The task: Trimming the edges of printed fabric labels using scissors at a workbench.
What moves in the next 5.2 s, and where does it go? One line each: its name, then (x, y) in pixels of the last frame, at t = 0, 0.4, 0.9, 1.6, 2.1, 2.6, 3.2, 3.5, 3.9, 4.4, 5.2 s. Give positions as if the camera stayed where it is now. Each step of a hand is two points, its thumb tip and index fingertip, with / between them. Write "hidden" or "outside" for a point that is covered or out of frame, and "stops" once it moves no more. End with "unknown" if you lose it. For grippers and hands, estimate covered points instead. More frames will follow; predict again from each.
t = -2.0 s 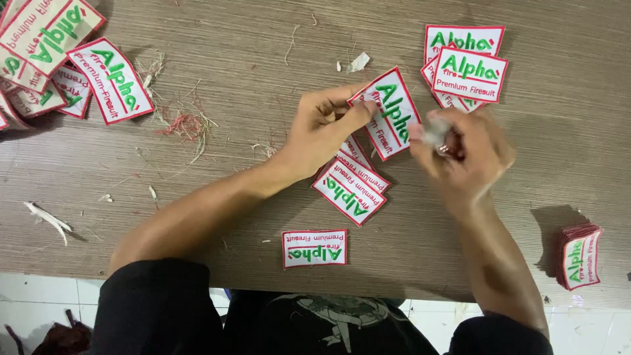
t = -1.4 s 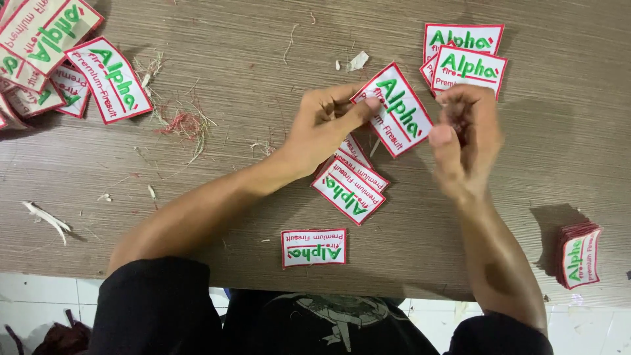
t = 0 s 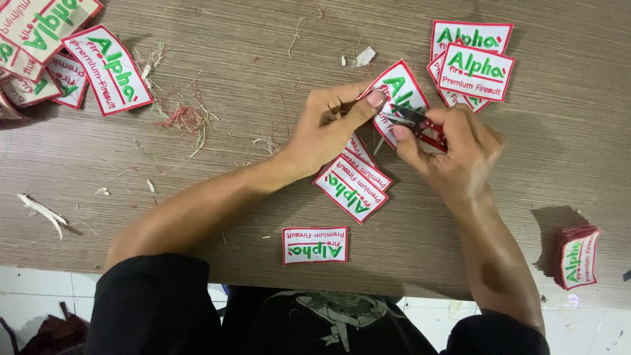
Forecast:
white Alpha fabric label with red border: (398, 103) (390, 90) (396, 86) (403, 87) (401, 84) (405, 90) (404, 92) (407, 100) (398, 93) (399, 90) (402, 95)
red-handled thread snips: (421, 125) (390, 182) (433, 122) (427, 131) (426, 121) (428, 117) (435, 117) (430, 119) (438, 123) (428, 124) (428, 126)
left hand: (380, 96)/(398, 92) (377, 85)/(390, 78) (373, 83)/(385, 82) (379, 86)/(388, 90) (375, 85)/(388, 87) (380, 93)/(390, 99) (387, 107)/(393, 93) (389, 111)/(395, 93) (385, 111)/(385, 94) stops
right hand: (399, 126)/(432, 126) (367, 195)/(398, 174) (414, 124)/(439, 112) (407, 136)/(432, 121) (407, 123)/(438, 115) (408, 121)/(439, 113) (413, 121)/(445, 114) (411, 121)/(441, 117) (419, 118)/(439, 117) (410, 128)/(438, 120) (406, 126)/(439, 123)

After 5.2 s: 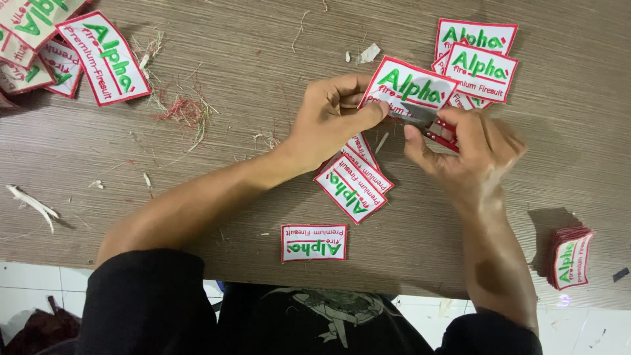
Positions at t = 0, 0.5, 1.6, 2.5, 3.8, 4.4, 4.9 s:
white Alpha fabric label with red border: (407, 93) (408, 91) (405, 102) (409, 102) (405, 106) (408, 101) (420, 108)
red-handled thread snips: (432, 125) (408, 145) (439, 121) (436, 120) (440, 123) (431, 121) (429, 128)
left hand: (388, 105)/(394, 92) (388, 103)/(395, 84) (389, 107)/(398, 93) (391, 112)/(402, 93) (390, 107)/(397, 91) (395, 108)/(402, 93) (397, 117)/(406, 101)
right hand: (409, 125)/(442, 123) (399, 124)/(412, 116) (422, 115)/(444, 121) (420, 114)/(444, 122) (422, 115)/(443, 127) (414, 116)/(438, 125) (407, 124)/(433, 131)

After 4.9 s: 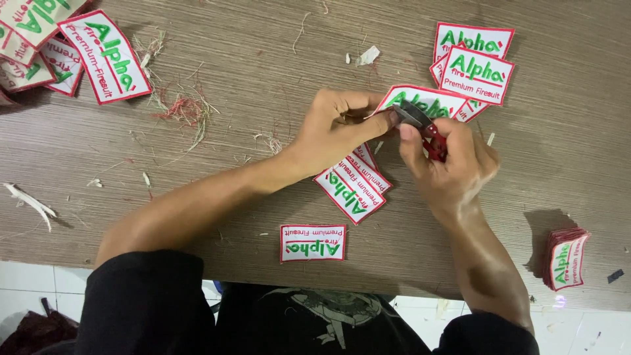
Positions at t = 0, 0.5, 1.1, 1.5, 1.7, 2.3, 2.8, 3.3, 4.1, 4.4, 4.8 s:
white Alpha fabric label with red border: (419, 109) (409, 100) (418, 95) (415, 86) (413, 86) (413, 109) (416, 114) (413, 127) (409, 123) (413, 129) (410, 106)
red-handled thread snips: (428, 129) (452, 125) (451, 120) (432, 115) (432, 116) (438, 136) (469, 124) (503, 117) (436, 137) (523, 108) (452, 125)
left hand: (397, 118)/(405, 103) (391, 106)/(394, 91) (399, 104)/(402, 86) (397, 107)/(400, 89) (397, 108)/(401, 89) (393, 129)/(401, 118) (396, 124)/(398, 129) (396, 136)/(403, 140) (395, 127)/(404, 98) (401, 131)/(412, 114) (391, 112)/(395, 88)
right hand: (406, 125)/(432, 133) (420, 123)/(453, 101) (446, 123)/(448, 121) (422, 114)/(437, 117) (421, 115)/(436, 119) (414, 109)/(425, 110) (447, 111)/(461, 103) (501, 94)/(494, 102) (423, 113)/(423, 117) (509, 87)/(489, 94) (435, 124)/(452, 113)

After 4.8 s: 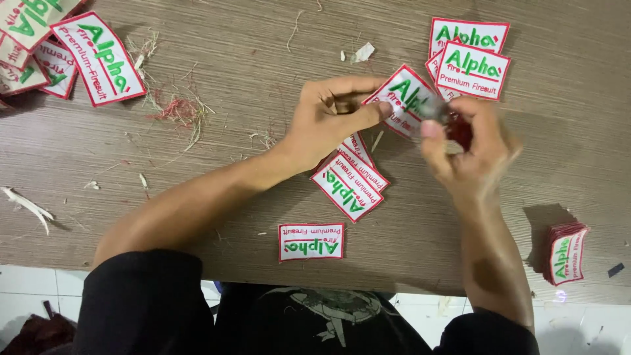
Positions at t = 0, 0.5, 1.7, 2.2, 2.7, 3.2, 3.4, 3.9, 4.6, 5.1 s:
white Alpha fabric label with red border: (406, 104) (401, 108) (398, 114) (404, 109) (399, 118) (403, 115) (398, 123) (394, 127) (395, 147) (383, 146)
red-handled thread snips: (449, 121) (429, 125) (441, 124) (451, 120) (428, 117) (428, 115) (430, 116) (428, 122) (443, 127) (449, 123)
left hand: (387, 109)/(391, 85) (390, 118)/(392, 72) (374, 67)/(381, 55) (382, 92)/(384, 89) (387, 99)/(396, 92) (388, 102)/(397, 95) (385, 106)/(396, 94) (389, 101)/(395, 88) (393, 122)/(405, 111) (394, 132)/(400, 116)
right hand: (431, 120)/(449, 110) (408, 123)/(433, 122) (415, 113)/(421, 126) (438, 126)/(458, 112) (409, 117)/(438, 113) (409, 117)/(439, 114) (415, 112)/(440, 107) (412, 116)/(434, 113) (411, 111)/(428, 114) (411, 119)/(422, 105)

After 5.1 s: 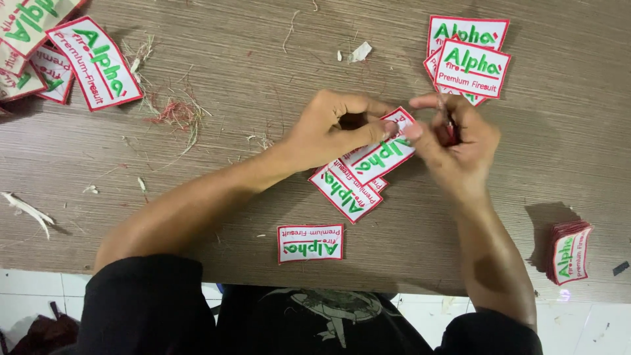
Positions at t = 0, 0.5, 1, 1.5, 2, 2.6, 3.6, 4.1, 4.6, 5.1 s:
white Alpha fabric label with red border: (381, 147) (370, 125) (364, 117) (364, 125) (359, 133) (366, 133) (374, 128) (387, 135) (381, 131) (378, 129)
red-handled thread snips: (448, 122) (435, 107) (430, 107) (427, 109) (422, 118) (422, 137) (453, 118) (500, 93) (432, 112) (437, 119)
left hand: (391, 133)/(397, 117) (383, 105)/(389, 102) (379, 102)/(386, 81) (381, 108)/(389, 81) (380, 119)/(393, 89) (376, 113)/(396, 85) (382, 111)/(389, 78) (382, 117)/(399, 85) (384, 111)/(396, 102) (382, 112)/(394, 102)
right hand: (408, 119)/(420, 105) (422, 116)/(435, 91) (415, 110)/(434, 94) (410, 111)/(430, 95) (404, 124)/(426, 103) (388, 125)/(405, 104) (415, 124)/(445, 94) (492, 78)/(486, 81) (427, 107)/(425, 115) (421, 106)/(421, 122)

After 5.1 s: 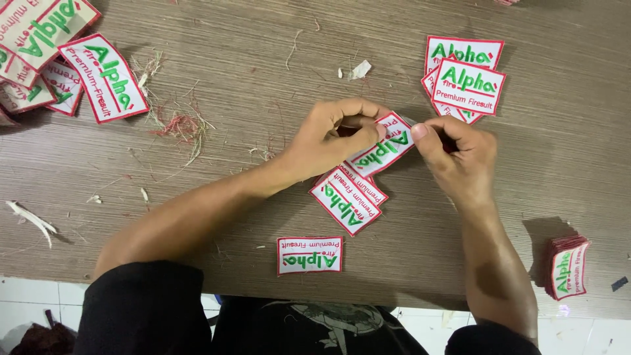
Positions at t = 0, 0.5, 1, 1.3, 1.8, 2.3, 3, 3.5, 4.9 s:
white Alpha fabric label with red border: (377, 145) (375, 149) (378, 151) (376, 154) (378, 155) (389, 151) (375, 146) (390, 133) (402, 114)
red-handled thread snips: (434, 135) (427, 135) (429, 132) (423, 139) (424, 139) (459, 126) (434, 140) (461, 129) (463, 124)
left hand: (380, 129)/(392, 119) (381, 131)/(390, 120) (383, 132)/(392, 121) (381, 135)/(389, 125) (382, 135)/(388, 128) (390, 133)/(393, 123) (386, 108)/(389, 96) (384, 127)/(389, 99) (329, 53)/(356, 80)
right hand: (419, 123)/(418, 137) (416, 126)/(416, 138) (421, 123)/(421, 137) (409, 127)/(411, 140) (411, 122)/(413, 142) (442, 111)/(437, 129) (401, 130)/(406, 137) (438, 110)/(425, 131) (431, 113)/(440, 138)

